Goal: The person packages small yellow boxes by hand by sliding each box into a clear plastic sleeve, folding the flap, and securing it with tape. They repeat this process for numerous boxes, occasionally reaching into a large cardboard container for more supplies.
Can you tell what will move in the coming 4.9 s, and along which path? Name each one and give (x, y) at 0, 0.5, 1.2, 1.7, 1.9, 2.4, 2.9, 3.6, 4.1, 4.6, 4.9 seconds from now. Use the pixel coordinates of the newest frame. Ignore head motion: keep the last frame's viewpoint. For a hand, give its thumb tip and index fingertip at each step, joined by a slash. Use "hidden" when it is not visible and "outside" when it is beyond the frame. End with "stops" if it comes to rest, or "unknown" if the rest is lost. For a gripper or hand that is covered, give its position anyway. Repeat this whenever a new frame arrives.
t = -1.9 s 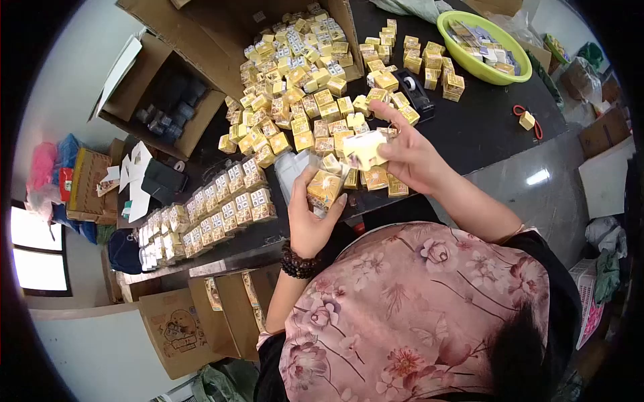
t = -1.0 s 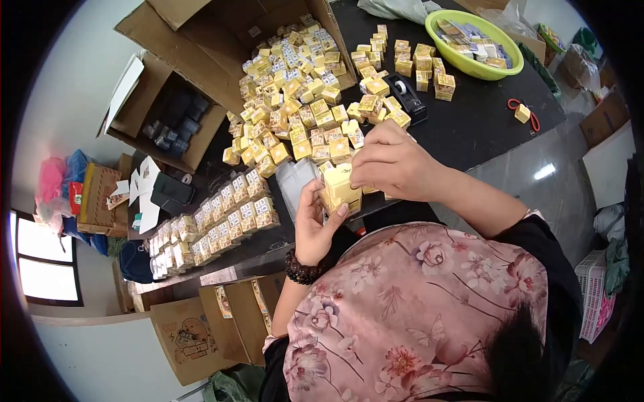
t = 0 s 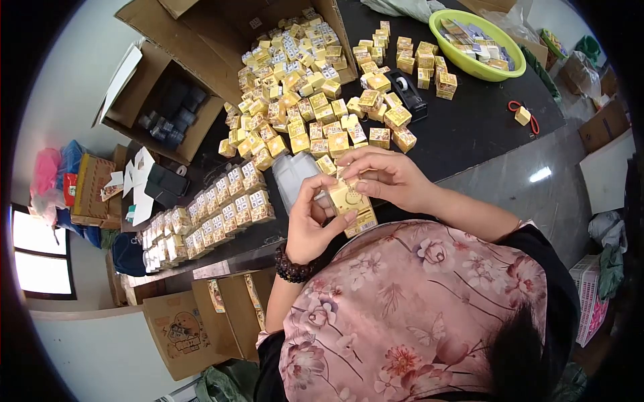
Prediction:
clear plastic sleeve with yellow box: (353, 207) (354, 201) (346, 196) (350, 190) (343, 183) (324, 183) (331, 205) (183, 244) stops
pale yellow box with picture label: (349, 197) (353, 191) (344, 186) (347, 180) (339, 172) (324, 175) (326, 195) (181, 240) stops
left hand: (353, 216)/(338, 181) (353, 205)/(325, 172) (338, 197)/(329, 175) (342, 192)/(331, 170) (338, 191)/(324, 170) (329, 198)/(338, 186) (330, 207)/(312, 184) (190, 242)/(178, 239) (196, 229)/(186, 221) (302, 184)/(279, 177) (287, 193)/(275, 188)
right hand: (358, 188)/(346, 178) (350, 182)/(344, 176) (414, 97)/(416, 92) (424, 108)/(424, 110) (425, 117)/(424, 117) (344, 175)/(350, 184) (338, 190)/(361, 191) (391, 177)/(391, 168) (393, 191)/(392, 177) (393, 181)/(389, 170) (392, 178)/(388, 168)

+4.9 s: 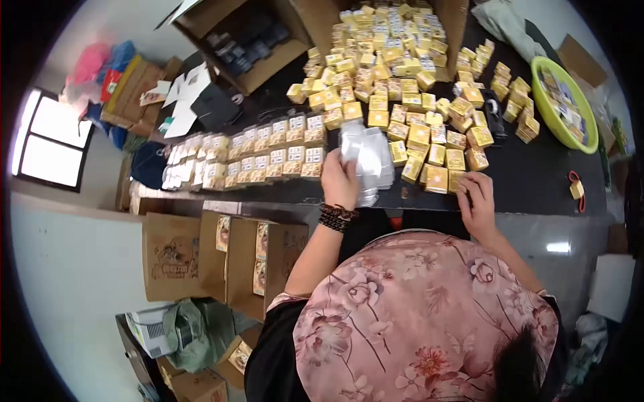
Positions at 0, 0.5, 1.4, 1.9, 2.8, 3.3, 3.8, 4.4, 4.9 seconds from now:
clear plastic sleeve: (357, 161) (395, 190) (400, 222) (397, 169) (406, 173) (427, 165) (419, 201) (420, 201) (408, 197)
small yellow box: (480, 137) (480, 137) (478, 140) (425, 181) (446, 146) (428, 151) (416, 187) (419, 188) (404, 181)
left hand: (354, 162)/(342, 152) (402, 197)/(395, 181) (397, 231)/(403, 224) (423, 202)/(394, 137) (408, 190)/(413, 173) (417, 208)/(430, 189) (411, 200)/(409, 162) (415, 200)/(404, 164) (400, 193)/(402, 165)
right hand: (461, 192)/(462, 182) (422, 189)/(414, 191) (476, 147)/(480, 127) (439, 199)/(434, 158) (459, 168)/(466, 137) (450, 160)/(455, 136) (428, 191)/(423, 177) (426, 179)/(423, 174) (430, 178)/(417, 167)

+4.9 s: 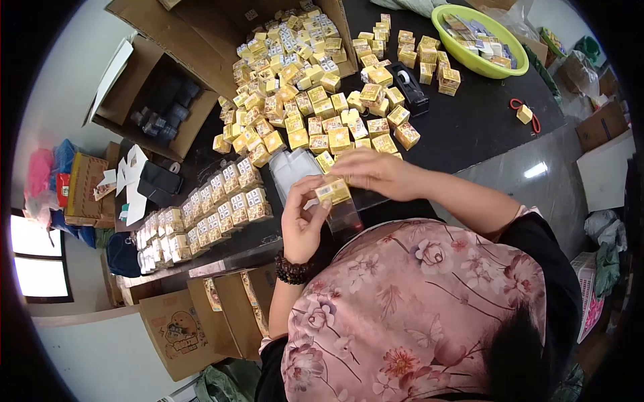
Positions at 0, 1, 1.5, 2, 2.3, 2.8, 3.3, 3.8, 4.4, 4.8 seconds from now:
clear plastic sleeve: (339, 206) (309, 176) (311, 184) (334, 195) (320, 190) (343, 206) (347, 195) (359, 206) (360, 209) (363, 201)
small yellow box: (333, 192) (308, 183) (314, 194) (332, 203) (318, 197) (340, 217) (354, 214) (366, 223) (362, 224) (367, 220)
pale yellow box with picture label: hidden (349, 144) (355, 148) (361, 138) (351, 177) (343, 196) (342, 185) (356, 194) (360, 198) (361, 192)
left hand: (331, 205)/(321, 180) (326, 186)/(294, 156) (333, 198)/(294, 165) (360, 215)/(324, 168) (329, 201)/(304, 168) (363, 223)/(337, 169) (354, 208)/(323, 166) (357, 208)/(338, 173) (359, 210)/(344, 176) (357, 204)/(351, 178)
right hand: (351, 181)/(334, 176) (363, 131)/(343, 137) (366, 149)/(353, 126) (375, 145)/(369, 120) (366, 167)/(361, 149) (368, 202)/(361, 194) (364, 183)/(357, 158) (365, 185)/(355, 173) (367, 183)/(359, 178) (424, 93)/(426, 88)

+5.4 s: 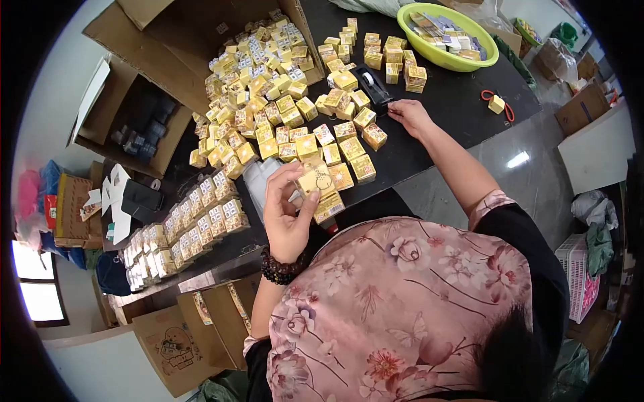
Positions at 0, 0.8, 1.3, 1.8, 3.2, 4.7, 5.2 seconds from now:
clear plastic sleeve: (321, 191) (297, 186) (305, 189) (307, 186) (283, 179) (163, 230) (163, 230)
small yellow box: (328, 207) hidden hidden hidden (296, 183) (167, 238) (167, 238)
pale yellow box with picture label: (316, 181) (296, 179) (305, 183) (307, 181) (268, 173) (161, 224) (161, 224)
left hand: (315, 194)/(301, 172) (308, 205)/(317, 191) (315, 210)/(323, 196) (318, 207)/(326, 196) (258, 181)/(271, 157) (194, 195)/(186, 189) (258, 190)/(241, 190)
right hand: (390, 105)/(390, 105) (317, 178)/(322, 186) (322, 189)/(332, 195) (323, 189)/(337, 198) (384, 118)/(382, 116) (324, 176)/(329, 177) (335, 181)/(339, 180)

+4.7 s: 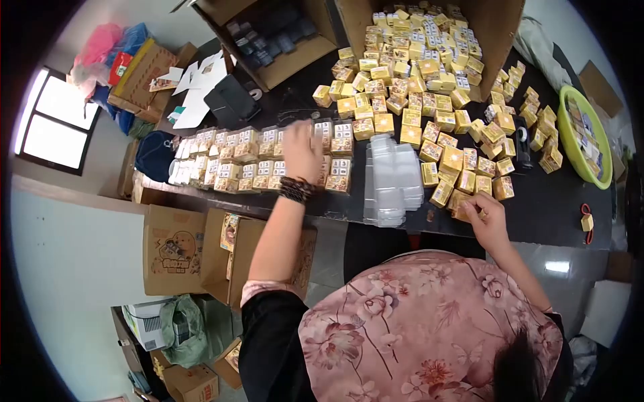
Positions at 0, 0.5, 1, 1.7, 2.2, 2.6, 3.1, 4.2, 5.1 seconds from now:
clear plastic sleeve: hidden (389, 176) (446, 225) (429, 243) (431, 196) (443, 207) (466, 195) (458, 232) (447, 216)
small yellow box: (505, 123) (505, 123) (505, 123) (505, 123) (508, 158) (481, 205) (471, 182) (459, 215) (449, 205)
left hand: (318, 134)/(312, 123) (388, 171)/(373, 160) (441, 230)/(442, 208) (435, 263)/(440, 258) (433, 212)/(429, 182) (445, 226)/(447, 193) (451, 226)/(455, 197) (455, 225)/(451, 189) (447, 216)/(457, 186)
right hand: (466, 204)/(468, 207) (476, 217)/(477, 217) (463, 232)/(458, 230) (477, 189)/(472, 165) (518, 158)/(514, 130) (483, 219)/(484, 191) (482, 204)/(482, 178) (466, 211)/(466, 204) (459, 200)/(463, 197)

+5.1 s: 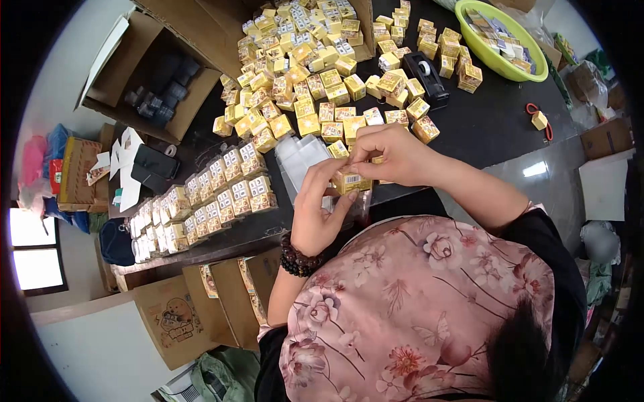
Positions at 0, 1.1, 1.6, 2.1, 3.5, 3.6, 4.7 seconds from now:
clear plastic sleeve: (352, 193) (361, 201) (368, 210) (368, 212) (316, 244) (316, 244) (356, 213)
small yellow box: (352, 181) (360, 187) (368, 196) (369, 193) (291, 257) (293, 262) (348, 215)
pale yellow box with picture label: hidden hidden hidden hidden (355, 49) (356, 48) (361, 205)
left hand: (353, 193)/(346, 160) (357, 204)/(333, 163) (364, 209)/(346, 170) (361, 204)/(350, 184) (291, 264)/(295, 232) (294, 269)/(299, 238) (375, 216)/(338, 171)
right hand: (358, 172)/(362, 167) (368, 170)/(365, 165) (382, 183)/(384, 177) (382, 180)/(383, 173) (357, 62)/(353, 42) (356, 58)/(357, 41) (388, 211)/(379, 209)

